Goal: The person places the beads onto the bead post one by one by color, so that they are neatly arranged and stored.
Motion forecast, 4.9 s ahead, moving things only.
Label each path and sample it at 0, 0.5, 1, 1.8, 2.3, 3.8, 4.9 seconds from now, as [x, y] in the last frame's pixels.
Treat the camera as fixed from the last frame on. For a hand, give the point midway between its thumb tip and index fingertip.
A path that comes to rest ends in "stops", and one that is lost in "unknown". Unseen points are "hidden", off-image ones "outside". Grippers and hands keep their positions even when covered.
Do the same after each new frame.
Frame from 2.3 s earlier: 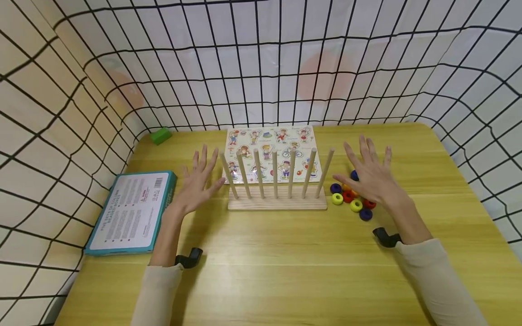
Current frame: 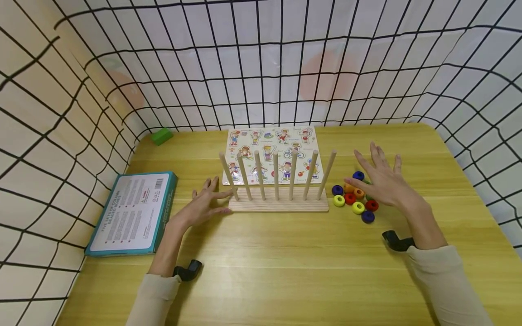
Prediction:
red bead: [349, 198] [349, 198] [349, 198] [349, 198] [349, 198] [351, 187] [229, 148]
right hand: [354, 164] [357, 165] [361, 171] [358, 173] [360, 175] [354, 186] [232, 147]

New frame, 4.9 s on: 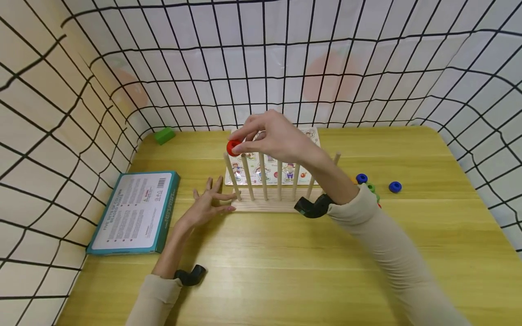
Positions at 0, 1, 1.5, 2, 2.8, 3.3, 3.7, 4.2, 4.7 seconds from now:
red bead: [234, 148] [239, 198] stops
red bead: [375, 208] [375, 208] [375, 208] [375, 208] [375, 208] [375, 208] [372, 209] [378, 194] [354, 147]
right hand: [236, 146] [230, 158] [254, 149] [279, 152] [378, 169] [382, 198] [375, 208] [383, 193] [362, 148]

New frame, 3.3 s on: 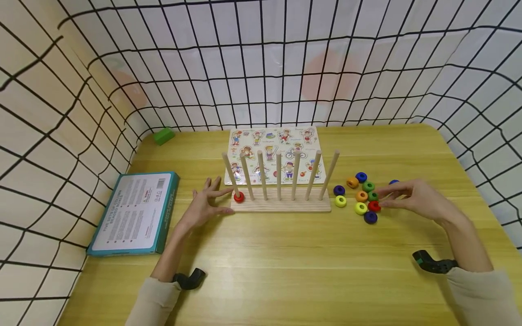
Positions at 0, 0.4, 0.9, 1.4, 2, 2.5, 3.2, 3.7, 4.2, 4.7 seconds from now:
red bead: [374, 206] [372, 207] [377, 193] [353, 146] [260, 140] [222, 149] [233, 198] stops
right hand: [382, 196] [375, 207] [383, 192] [362, 147] [271, 140] [232, 148] [229, 155] [275, 134] [350, 149] [364, 193]

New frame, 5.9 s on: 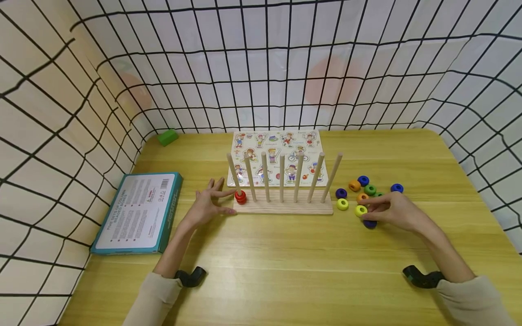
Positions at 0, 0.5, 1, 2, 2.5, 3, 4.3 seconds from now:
yellow bead: [360, 211] [361, 211] [359, 210] [350, 140] [270, 140] [247, 152] [255, 200]
right hand: [363, 211] [362, 210] [363, 209] [356, 142] [275, 142] [249, 154] [292, 144]

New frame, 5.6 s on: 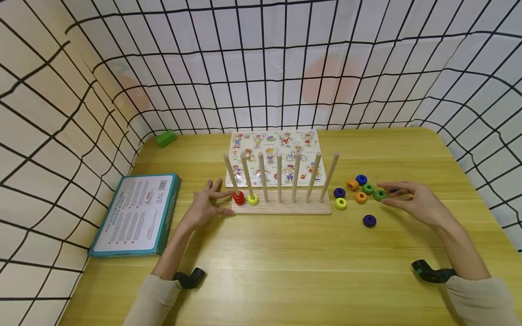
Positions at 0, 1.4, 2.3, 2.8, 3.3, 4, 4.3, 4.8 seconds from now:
yellow bead: [341, 204] [340, 203] [352, 179] [332, 128] [255, 145] [245, 162] [252, 197] [252, 197]
right hand: [383, 192] [343, 203] [356, 177] [335, 128] [259, 147] [243, 159] [260, 148] [346, 153]

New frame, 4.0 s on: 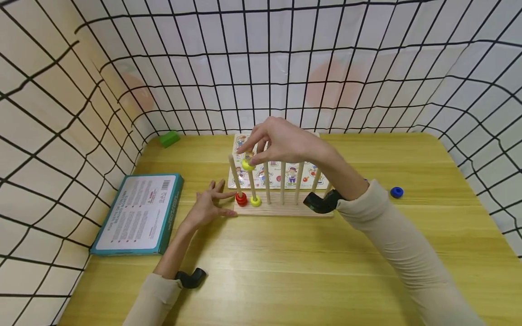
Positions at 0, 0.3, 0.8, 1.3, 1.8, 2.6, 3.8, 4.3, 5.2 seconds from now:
yellow bead: [248, 164] [255, 198] stops
blue bead: [364, 184] [364, 184] [364, 184] [364, 184] [364, 184] [364, 184] [362, 181] [362, 171] [289, 136]
right hand: [248, 160] [266, 150] [350, 156] [379, 191] [381, 199] [378, 194] [364, 180] [366, 169] [294, 134]

